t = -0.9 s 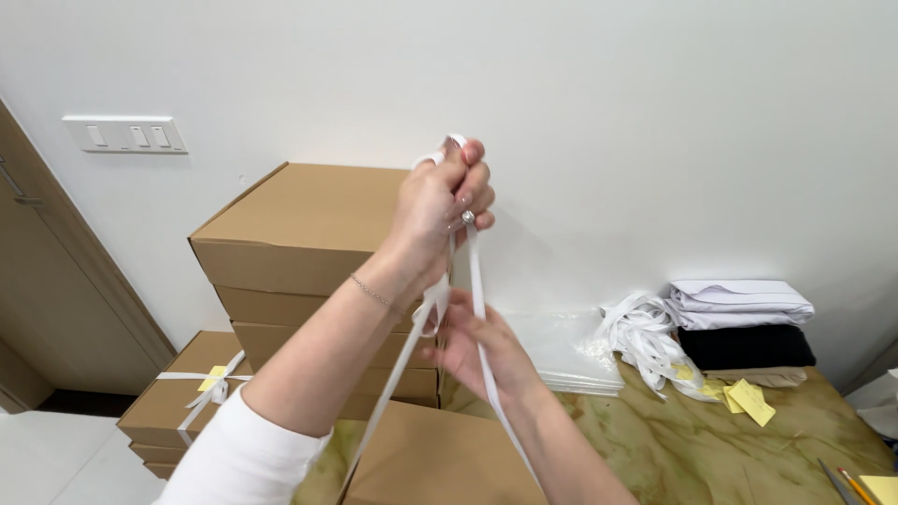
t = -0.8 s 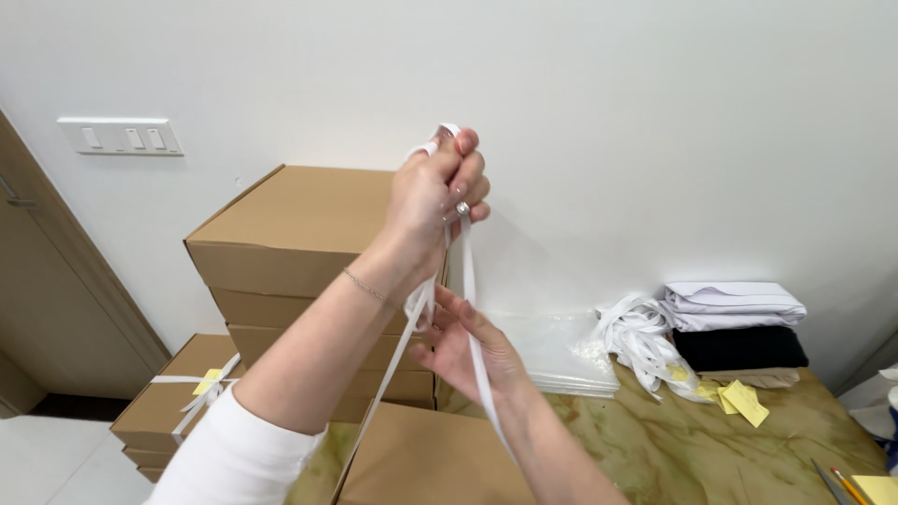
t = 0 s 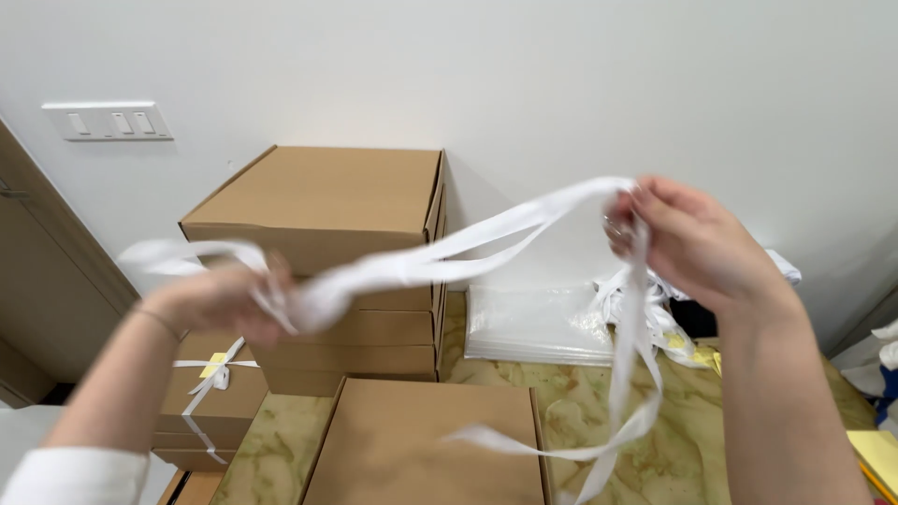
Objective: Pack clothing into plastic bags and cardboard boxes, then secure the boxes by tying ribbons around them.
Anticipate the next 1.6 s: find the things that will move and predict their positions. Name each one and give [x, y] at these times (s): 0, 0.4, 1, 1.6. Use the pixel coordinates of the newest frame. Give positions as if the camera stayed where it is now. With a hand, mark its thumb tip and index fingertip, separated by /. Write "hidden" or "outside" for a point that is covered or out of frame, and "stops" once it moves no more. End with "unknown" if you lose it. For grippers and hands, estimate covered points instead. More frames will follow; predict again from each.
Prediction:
long white ribbon: [456, 252] [500, 255] [683, 330] [682, 302]
left hand: [253, 274]/[282, 297] [555, 320]/[553, 289] [735, 276]/[739, 292] [621, 336]/[614, 342]
right hand: [627, 202]/[620, 219] [508, 161]/[489, 172] [679, 384]/[698, 348] [677, 274]/[677, 281]

